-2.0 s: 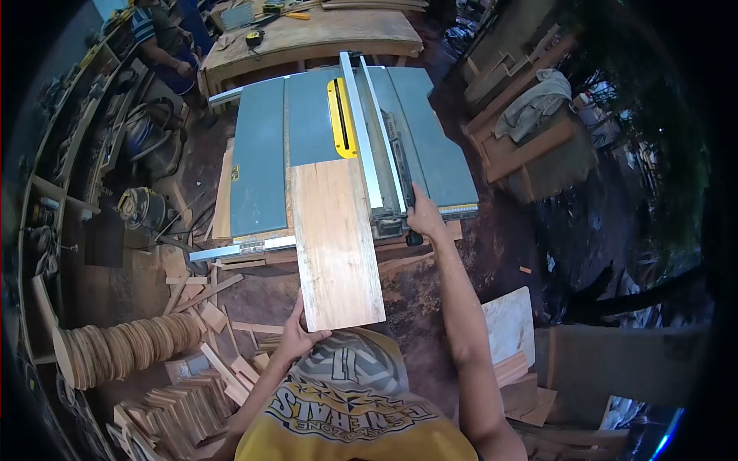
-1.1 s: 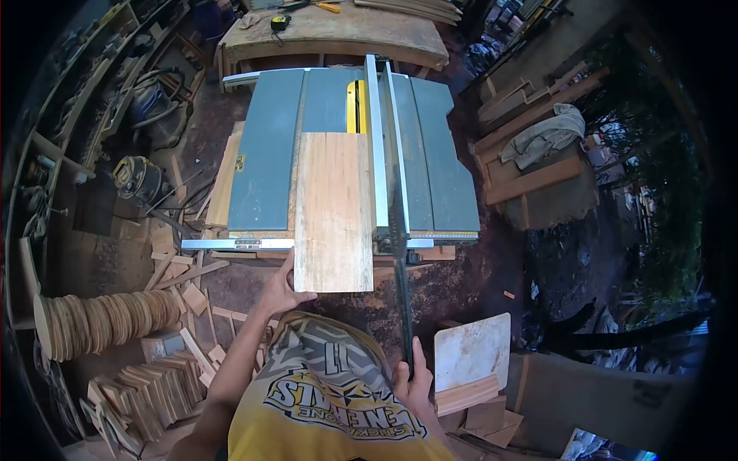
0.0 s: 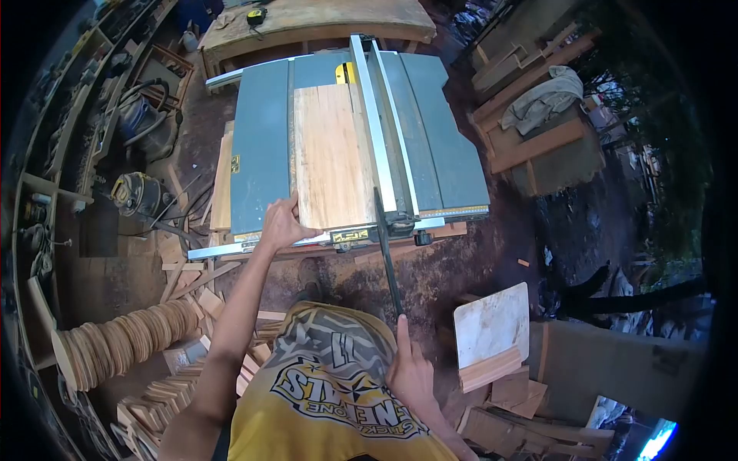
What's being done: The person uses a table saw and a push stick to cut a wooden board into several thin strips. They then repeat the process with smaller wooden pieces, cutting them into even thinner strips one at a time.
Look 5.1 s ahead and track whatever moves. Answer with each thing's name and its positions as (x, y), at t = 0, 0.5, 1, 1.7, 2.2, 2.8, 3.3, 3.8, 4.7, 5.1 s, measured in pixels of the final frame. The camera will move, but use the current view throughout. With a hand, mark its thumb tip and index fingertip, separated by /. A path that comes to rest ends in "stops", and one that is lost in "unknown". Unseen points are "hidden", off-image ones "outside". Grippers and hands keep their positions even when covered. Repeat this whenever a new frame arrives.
pale wooden board: (332, 152) (328, 139) (325, 124) (326, 97) (321, 79) (319, 59) (277, 104) stops
black push stick: (389, 259) (380, 243) (375, 215) (370, 173) (365, 132) (355, 83) (340, 22) (343, 4) (397, 6) outside
thin wooden strip: hidden hidden hidden hidden hidden (338, 40) (326, 11) (346, 14) (396, 13) (399, 15)
left hand: (320, 235)/(307, 199) (318, 219)/(303, 188) (317, 199)/(297, 171) (317, 161)/(305, 135) (315, 135)/(303, 113) (311, 106)/(303, 87) (277, 178)/(254, 150) (281, 180)/(253, 155) (275, 171)/(253, 148) (301, 153)/(258, 133)
right hand: (397, 358)/(407, 317) (386, 348)/(399, 300) (385, 319)/(402, 268) (370, 256)/(388, 211) (371, 210)/(384, 170) (373, 124)/(379, 99) (353, 29)/(353, 24) (356, 9)/(349, 4) (409, 14)/(407, 5) (419, 9)/outside

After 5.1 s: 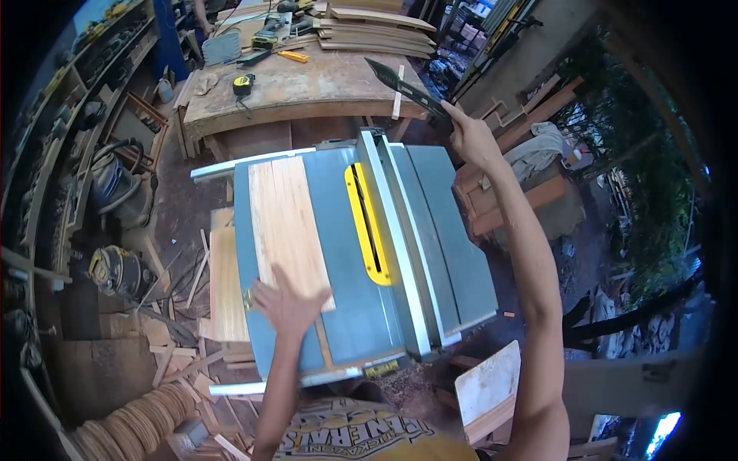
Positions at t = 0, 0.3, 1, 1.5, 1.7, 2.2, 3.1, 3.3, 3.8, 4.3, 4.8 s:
pale wooden board: (288, 233) (296, 269) (376, 381) (385, 384) (386, 385) (385, 364) (373, 320) (372, 306) (366, 280) (355, 249) (348, 216)
black push stick: (413, 95) (445, 262) (415, 403) (425, 409) (424, 408) (441, 421) (440, 417) (437, 412) (432, 393) (424, 364) (418, 325)
left hand: (325, 293)/(272, 268) (327, 331)/(270, 317) (366, 428)/(343, 410) (393, 447)/(356, 417) (386, 446)/(357, 421) (382, 429)/(355, 396) (370, 389)/(339, 349) (368, 375)/(336, 333) (365, 345)/(330, 321) (357, 316)/(325, 289) (350, 283)/(318, 255)
right hand: (458, 124)/(445, 104) (477, 332)/(476, 298) (439, 450)/(442, 433) (440, 456)/(446, 434) (438, 455)/(445, 432) outside/(466, 445) outside/(464, 446) outside/(461, 442) (442, 450)/(455, 422) (435, 430)/(448, 395) (433, 398)/(445, 360)

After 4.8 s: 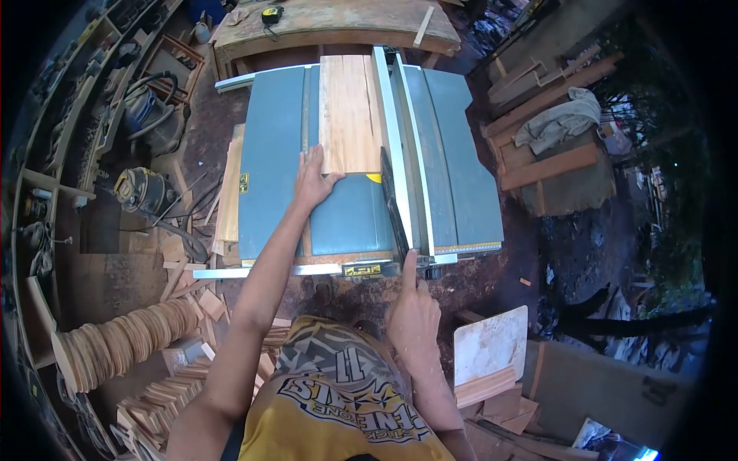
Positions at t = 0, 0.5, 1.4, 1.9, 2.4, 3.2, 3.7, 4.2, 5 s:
pale wooden board: (348, 111) (344, 92) (342, 54) (286, 120) (283, 122) (270, 187) (283, 218) (299, 232) (299, 210)
black push stick: (394, 205) (389, 168) (374, 59) (348, 17) outside (394, 101) (393, 308) (512, 176) (416, 23)
thin wooden strip: hidden (368, 86) (350, 22) (350, 15) (393, 12) (413, 23) (413, 23) (413, 23) (408, 18)
left hand: (343, 175)/(316, 146) (342, 149)/(317, 122) (339, 101)/(327, 81) (289, 197)/(269, 168) (300, 201)/(269, 168) (302, 248)/(253, 225) (285, 293)/(269, 284) (292, 309)/(278, 290) (294, 280)/(276, 278)
right hand: (403, 301)/(421, 252) (397, 258)/(414, 206) (396, 86)/(393, 68) (363, 26)/(360, 21) (425, 6)/outside (473, 209)/(465, 157) (422, 371)/(424, 347) (515, 233)/(517, 211) (424, 34)/(424, 27)

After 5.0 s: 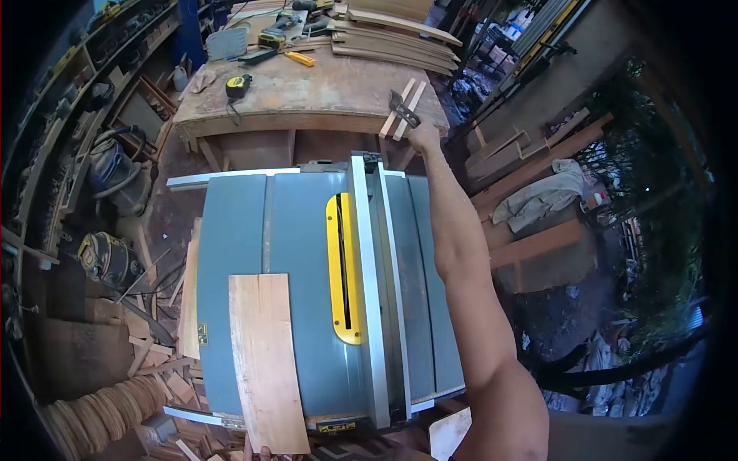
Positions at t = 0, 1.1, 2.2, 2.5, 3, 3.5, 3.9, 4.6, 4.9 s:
pale wooden board: (266, 363) (276, 359) (341, 426) (339, 408) (337, 398) (335, 367) (333, 344) (327, 301) (323, 276)
black push stick: (405, 113) (473, 145) outside outside outside outside outside (377, 446) (373, 428)
thin wooden strip: (409, 111) (432, 116) stops
thin wooden strip: (397, 108) (428, 118) stops
left hand: (269, 442)/(250, 431) (278, 440)/(257, 419) outside/(310, 453) outside/(308, 437) (331, 459)/(304, 427) (330, 429)/(301, 395) (327, 410)/(296, 375) (320, 371)/(297, 336) (317, 346)/(295, 312)
right hand: (413, 130)/(414, 118) (494, 197)/(495, 169) outside outside outside outside outside outside outside

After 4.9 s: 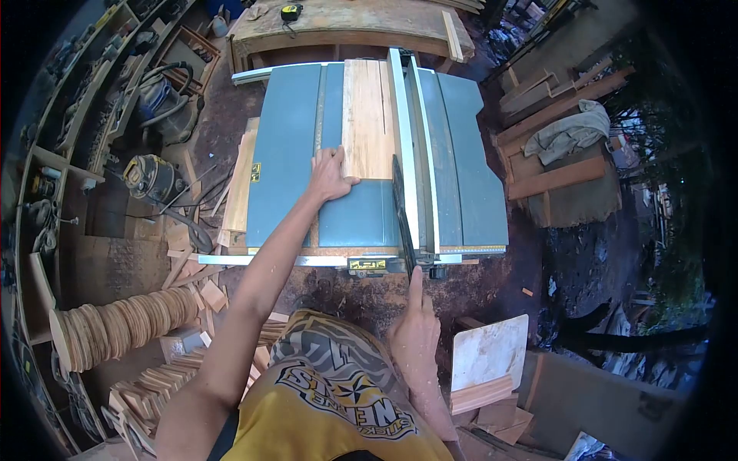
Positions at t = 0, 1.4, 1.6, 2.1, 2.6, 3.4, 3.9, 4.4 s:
pale wooden board: (367, 118) (360, 65) (337, 82) (304, 127) (305, 127) (293, 199) (364, 269) (379, 277)
black push stick: (404, 219) (393, 72) (386, 44) (372, 15) (433, 11) (466, 41) (434, 276) (401, 299)
thin wooden strip: hidden (371, 30) (375, 13) (374, 19) (433, 24) (443, 32) (450, 38) (450, 38)
left hand: (357, 181)/(341, 149) (358, 86)/(341, 71) (320, 109)/(308, 92) (292, 172)/(277, 153) (293, 170)/(277, 153) (306, 280)/(258, 251) (347, 331)/(329, 299) (374, 357)/(355, 303)
right hand: (407, 317)/(424, 269) (412, 107)/(411, 84) (406, 66)/(403, 49) (384, 31)/(384, 20) (449, 25)/(445, 11) (513, 116)/(511, 80) (444, 346)/(455, 319) (408, 376)/(421, 342)

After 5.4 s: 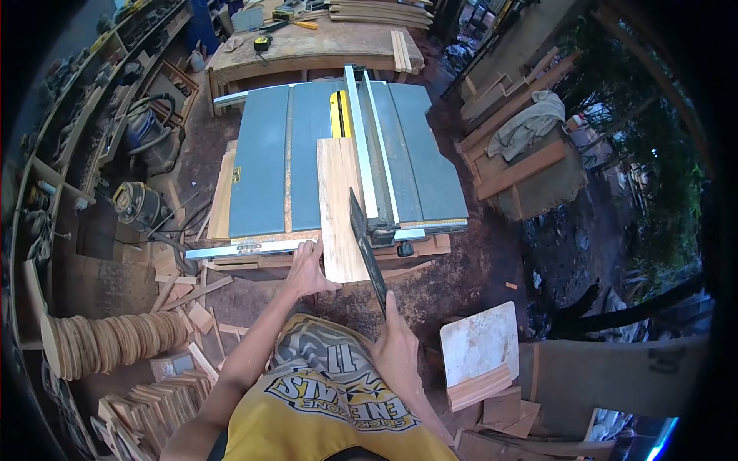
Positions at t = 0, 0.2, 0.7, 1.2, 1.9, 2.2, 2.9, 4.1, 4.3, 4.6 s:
pale wooden board: (341, 207) (340, 199) (339, 175) (337, 158) (333, 136) (332, 126) (326, 109) (311, 81) (313, 88) (307, 83)
black push stick: (368, 251) (377, 271) (377, 273) (370, 248) (363, 211) (360, 195) (354, 160) (339, 58) (333, 34) (329, 36)
thin wooden strip: hidden hidden hidden hidden hidden hidden (337, 94) (320, 33) (320, 35) (324, 40)
left hand: (335, 288)/(322, 235) (334, 272)/(324, 222) (333, 246)/(320, 202) (336, 225)/(316, 195) (333, 196)/(314, 168) (332, 184)/(314, 158) (329, 160)/(314, 136) (315, 110)/(295, 100) (312, 120)/(290, 111) (308, 115)/(288, 110)
right hand: (385, 334)/(396, 292) (396, 352)/(404, 316) (392, 364)/(404, 322) (383, 344)/(394, 298) (374, 299)/(388, 250) (371, 280)/(383, 232) (366, 236)/(375, 190) (356, 71)/(355, 58) (344, 46)/(342, 39) (335, 40)/(335, 38)

